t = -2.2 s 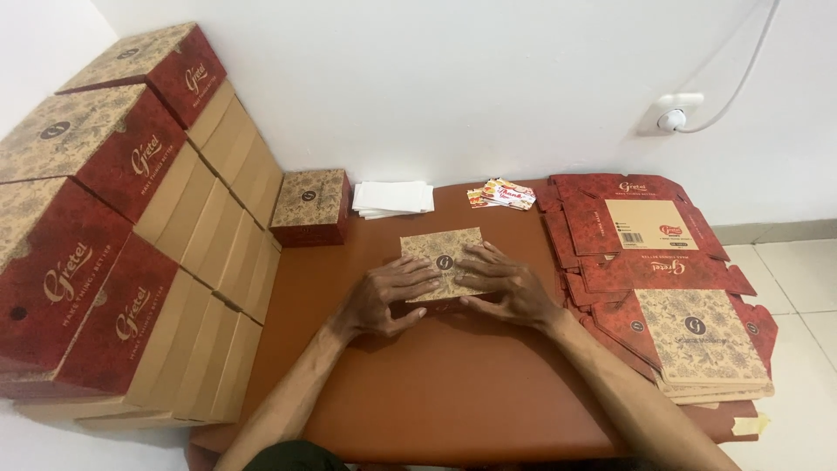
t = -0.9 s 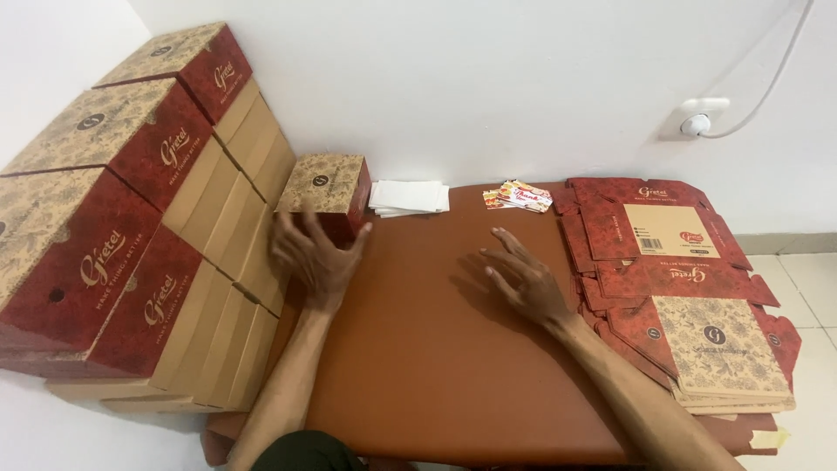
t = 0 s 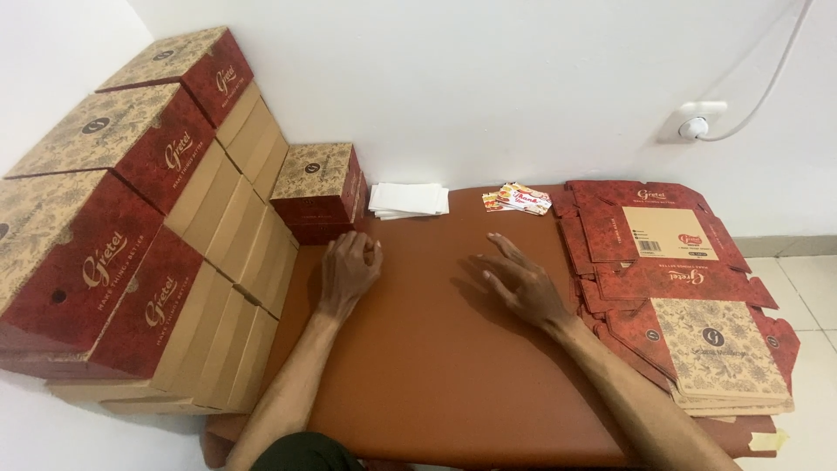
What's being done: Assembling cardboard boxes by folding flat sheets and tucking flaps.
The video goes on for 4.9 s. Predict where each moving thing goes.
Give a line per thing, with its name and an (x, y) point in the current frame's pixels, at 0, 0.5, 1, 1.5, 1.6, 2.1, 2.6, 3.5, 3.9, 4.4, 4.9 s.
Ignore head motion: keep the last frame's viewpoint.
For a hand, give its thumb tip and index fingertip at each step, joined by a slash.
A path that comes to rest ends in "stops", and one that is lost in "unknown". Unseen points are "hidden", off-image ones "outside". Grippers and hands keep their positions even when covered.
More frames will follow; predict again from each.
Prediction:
flat red and tan cardboard box sheet: (683, 283) (683, 283) (682, 281) (680, 278) (679, 279) (678, 280) (701, 242) (472, 231) (457, 242) (463, 242) (465, 240)
left hand: (378, 246)/(370, 254) (373, 253)/(363, 261) (376, 255)/(364, 266) (374, 256)/(365, 266) (372, 258)/(365, 266) (374, 264)/(365, 265) (374, 265)/(366, 265) (416, 281)/(417, 250) (413, 288)/(411, 255) (427, 287)/(419, 243) (438, 305)/(446, 288)
right hand: (485, 274)/(477, 258) (488, 271)/(484, 254) (578, 243)/(607, 230) (605, 237)/(615, 246) (614, 237)/(623, 244) (621, 225)/(626, 227) (719, 163)/(720, 179) (555, 178)/(555, 181) (523, 222)/(533, 198) (519, 245)/(525, 227) (489, 279)/(486, 284)

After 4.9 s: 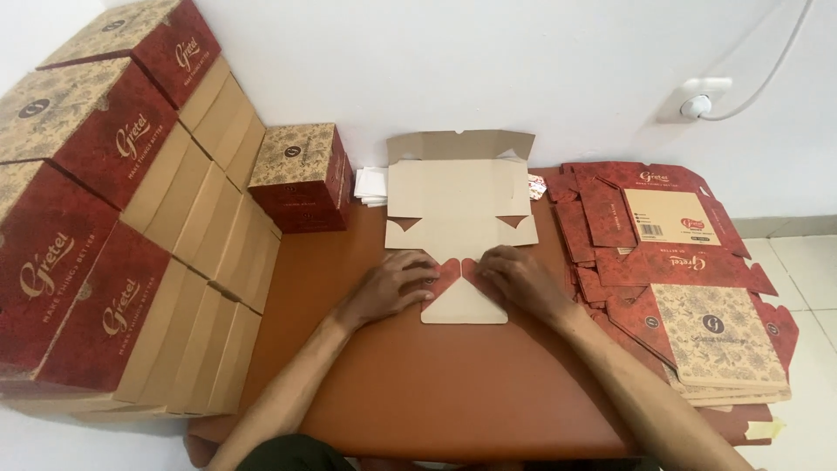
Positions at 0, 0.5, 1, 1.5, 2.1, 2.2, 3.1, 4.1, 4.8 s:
left hand: (432, 296)/(440, 278) (435, 299)/(441, 276) (435, 300)/(441, 272) (438, 307)/(443, 247) (430, 328)/(407, 301) (434, 322)/(410, 300) (434, 293)/(419, 266) (425, 273)/(433, 250) (426, 271)/(437, 234)
right hand: (485, 268)/(481, 273) (493, 292)/(471, 276) (486, 295)/(469, 278) (478, 305)/(469, 250) (475, 330)/(474, 283) (473, 327)/(477, 287) (473, 280)/(476, 256) (490, 262)/(476, 238) (494, 251)/(483, 225)

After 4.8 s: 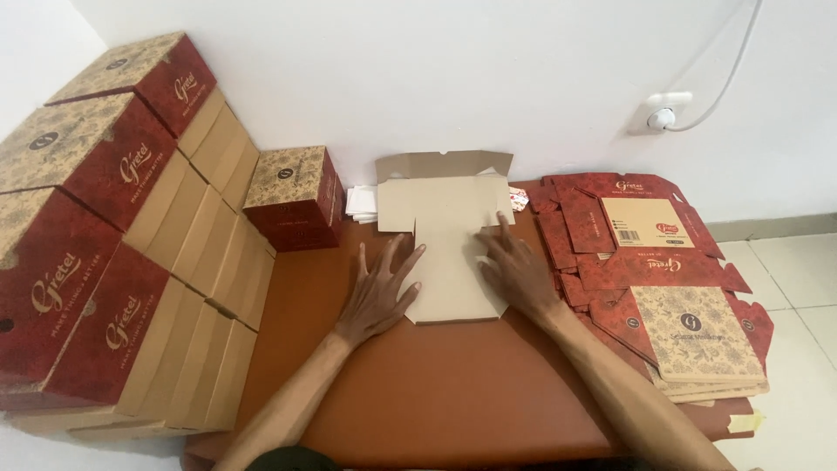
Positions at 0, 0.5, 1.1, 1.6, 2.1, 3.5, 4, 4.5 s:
flat red and tan cardboard box sheet: (447, 241) (445, 242) (438, 240) (448, 258) (443, 278) (451, 277) (451, 292) (437, 302)
left hand: (416, 282)/(424, 246) (427, 346)/(430, 305) (393, 282)/(360, 256) (407, 273)/(376, 227) (408, 294)/(396, 260) (398, 294)/(411, 292) (399, 319)/(408, 302) (417, 318)/(415, 296)
right hand: (481, 261)/(470, 237) (483, 254)/(492, 249) (482, 267)/(480, 258) (500, 234)/(509, 226) (473, 270)/(486, 255) (502, 250)/(493, 271) (464, 296)/(461, 274) (457, 291)/(467, 275)

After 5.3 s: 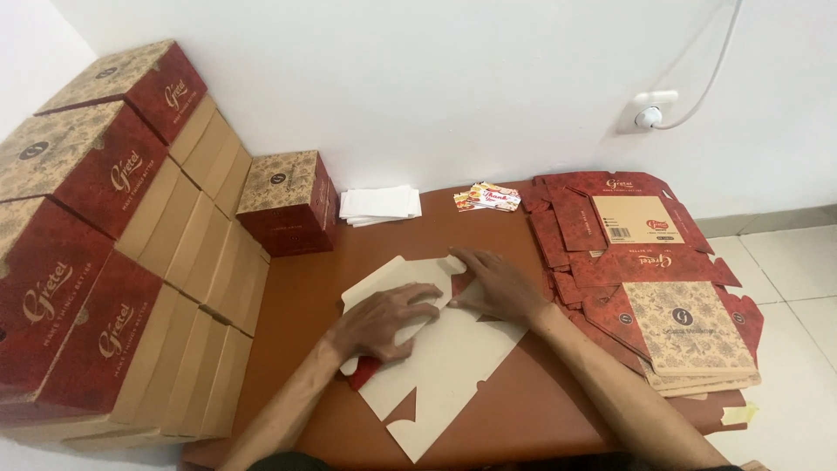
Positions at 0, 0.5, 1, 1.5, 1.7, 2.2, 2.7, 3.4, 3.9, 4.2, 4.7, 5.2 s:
flat red and tan cardboard box sheet: (435, 347) (429, 327) (444, 311) (448, 300) (448, 301) (448, 301) (446, 301) (445, 301) (446, 302) (446, 301) (446, 303) (445, 312)
left hand: (413, 347)/(430, 319) (386, 299)/(406, 281) (372, 291)/(391, 266) (394, 292)/(399, 262) (407, 303)/(405, 282) (411, 307)/(405, 283) (412, 308)/(405, 283) (392, 283)/(387, 284) (390, 273)/(389, 263) (399, 284)/(404, 260) (426, 333)/(433, 297) (416, 356)/(433, 319)
right hand: (448, 306)/(450, 250) (451, 298)/(468, 244) (483, 257)/(486, 241) (490, 257)/(509, 216) (489, 259)/(508, 216) (502, 254)/(508, 221) (503, 237)/(509, 215) (468, 335)/(455, 303) (465, 336)/(453, 299) (465, 331)/(454, 300) (455, 305)/(454, 298) (478, 253)/(482, 229)

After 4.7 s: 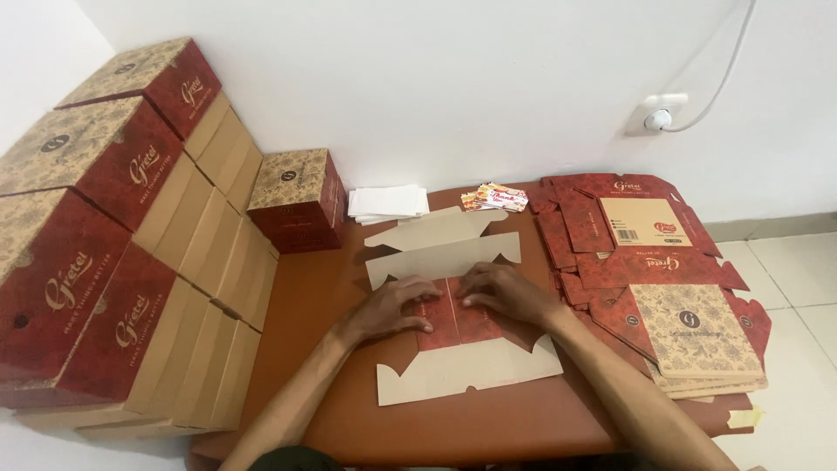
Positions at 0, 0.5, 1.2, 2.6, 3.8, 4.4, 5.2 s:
flat red and tan cardboard box sheet: (452, 302) (451, 311) (449, 313) (446, 263) (445, 260) (443, 250) (441, 249)
left hand: (432, 331)/(439, 296) (422, 354)/(440, 318) (428, 373)/(449, 324) (396, 291)/(396, 268) (428, 348)/(434, 305) (409, 295)/(417, 265) (433, 306)/(440, 296)
right hand: (461, 305)/(460, 298) (485, 253)/(489, 230) (486, 259)/(482, 234) (485, 288)/(493, 283) (510, 321)/(483, 290) (473, 280)/(476, 246) (477, 263)/(479, 240)

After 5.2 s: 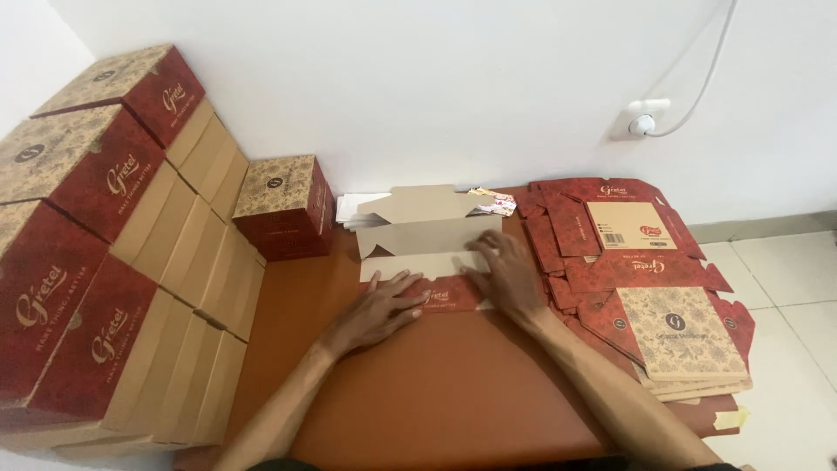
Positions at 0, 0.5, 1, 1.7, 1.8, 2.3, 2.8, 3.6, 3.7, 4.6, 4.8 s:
flat red and tan cardboard box sheet: (430, 255) (442, 274) (454, 269) (472, 261) (475, 265) (491, 265) (487, 273) (487, 271) (486, 271) (479, 259) (475, 255)
left hand: (422, 312)/(429, 302) (408, 339)/(424, 299) (390, 297)/(394, 296) (370, 285)/(383, 282) (391, 306)/(400, 278) (418, 323)/(422, 315) (426, 307)/(421, 288) (428, 306)/(429, 287) (428, 308)/(430, 287) (420, 296)/(417, 284) (423, 299)/(422, 287)
right hand: (467, 269)/(468, 245) (482, 250)/(489, 219) (547, 243)/(548, 234) (468, 335)/(451, 305) (457, 313)/(457, 306) (456, 292)/(452, 285) (445, 299)/(439, 297) (446, 298)/(443, 294) (444, 296)/(441, 294) (532, 344)/(495, 282) (503, 301)/(499, 296)

